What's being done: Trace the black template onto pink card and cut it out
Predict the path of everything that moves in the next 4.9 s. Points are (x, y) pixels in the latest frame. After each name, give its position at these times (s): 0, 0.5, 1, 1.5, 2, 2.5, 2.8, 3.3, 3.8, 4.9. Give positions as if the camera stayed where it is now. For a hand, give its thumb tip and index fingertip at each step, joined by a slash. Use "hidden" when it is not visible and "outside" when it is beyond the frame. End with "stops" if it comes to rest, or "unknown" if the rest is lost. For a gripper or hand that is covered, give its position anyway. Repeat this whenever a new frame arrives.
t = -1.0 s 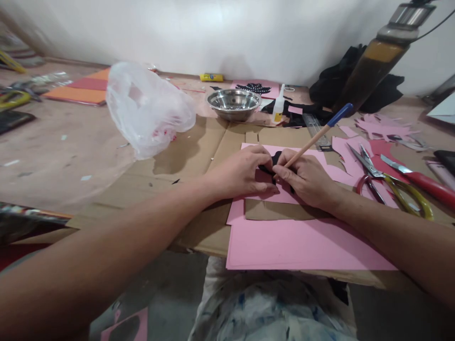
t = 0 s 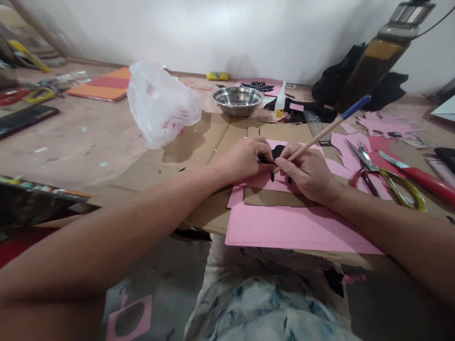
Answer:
wooden pencil with blue cap: (322, 134) (314, 138) (314, 136) (314, 134) (319, 134) (315, 138) (317, 137) (344, 130) (317, 131) (312, 132)
left hand: (274, 166)/(271, 168) (270, 165)/(271, 168) (268, 164)/(272, 167) (269, 164)/(270, 168) (274, 167)/(270, 167) (268, 166)/(269, 168) (270, 166)/(270, 168) (281, 176)/(275, 168) (273, 181)/(275, 168) (273, 182)/(273, 169)
right hand: (274, 160)/(282, 172) (270, 162)/(275, 171) (269, 164)/(277, 172) (271, 163)/(278, 173) (273, 162)/(280, 171) (270, 166)/(276, 174) (270, 165)/(277, 173) (287, 144)/(290, 158) (274, 154)/(279, 167) (271, 158)/(276, 168)

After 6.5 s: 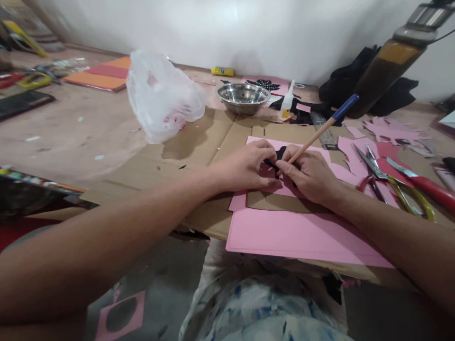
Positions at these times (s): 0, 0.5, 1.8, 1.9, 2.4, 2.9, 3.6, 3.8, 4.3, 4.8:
wooden pencil with blue cap: (318, 134) (344, 130) (334, 157) (334, 155) (337, 156) (336, 154) (334, 152) (334, 150) (346, 150) (339, 153)
left hand: (279, 185)/(276, 173) (279, 171)/(280, 171) (275, 171)/(276, 172) (275, 171)/(276, 172) (276, 169)/(276, 170) (277, 170)/(275, 171) (275, 169)/(275, 171) (274, 169)/(275, 171) (281, 174)/(276, 170) (276, 174)/(277, 169)
right hand: (277, 163)/(280, 173) (291, 146)/(295, 159) (278, 174)/(287, 183) (278, 174)/(287, 184) (279, 174)/(290, 182) (279, 173)/(287, 182) (277, 173)/(287, 183) (279, 174)/(287, 183) (285, 172)/(294, 181) (282, 175)/(290, 184)

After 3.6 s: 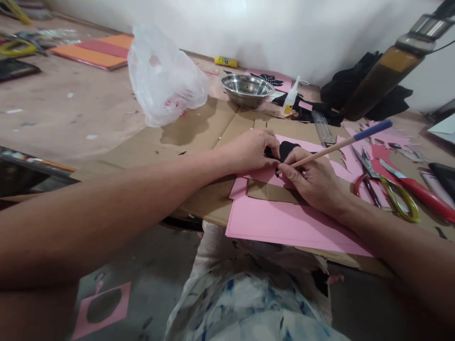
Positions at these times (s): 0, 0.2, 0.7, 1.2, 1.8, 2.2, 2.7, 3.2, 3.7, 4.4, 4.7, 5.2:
wooden pencil with blue cap: (336, 147) (335, 146) (347, 145) (340, 148) (336, 145) (333, 141) (329, 138) stops
right hand: (279, 165)/(287, 176) (280, 166)/(287, 176) (286, 164)/(294, 175) (283, 168)/(290, 177) (282, 165)/(289, 176) (283, 162)/(289, 172) (283, 159)/(290, 169) (283, 156)/(286, 164) (283, 156)/(287, 166) (283, 162)/(287, 172) stops

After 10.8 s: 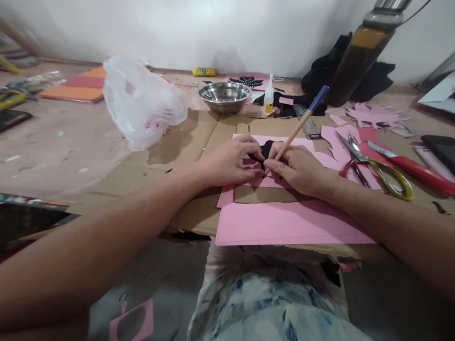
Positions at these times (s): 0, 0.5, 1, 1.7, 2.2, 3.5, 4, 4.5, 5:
wooden pencil with blue cap: (298, 129) (297, 129) (299, 131) (300, 131) (313, 131) (304, 138) (304, 136) (332, 126) (325, 144)
right hand: (265, 162)/(270, 171) (265, 163)/(270, 172) (265, 163)/(271, 172) (265, 165)/(270, 173) (267, 160)/(273, 170) (261, 167)/(267, 174) (261, 167)/(267, 174) (278, 143)/(284, 157) (276, 155)/(278, 158)

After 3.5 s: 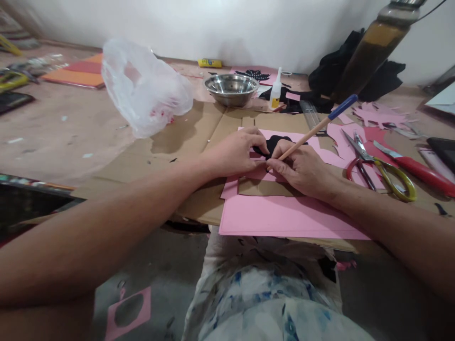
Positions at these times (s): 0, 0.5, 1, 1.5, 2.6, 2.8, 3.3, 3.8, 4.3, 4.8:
wooden pencil with blue cap: (312, 133) (312, 131) (342, 122) (332, 140) (321, 158) (321, 158) (326, 157) (325, 155) (322, 153) (321, 151)
left hand: (266, 163)/(268, 160) (267, 162)/(267, 161) (271, 171)/(270, 160) (268, 173)/(269, 161) (269, 167)/(269, 159) (268, 166)/(269, 159) (270, 167)/(270, 159) (270, 163)/(269, 159) stops
right hand: (266, 161)/(272, 168) (266, 160)/(272, 168) (285, 137)/(290, 152) (282, 149)/(283, 152) (280, 158)/(280, 163) (279, 156)/(279, 162) (286, 155)/(287, 162) (284, 154)/(286, 161) stops

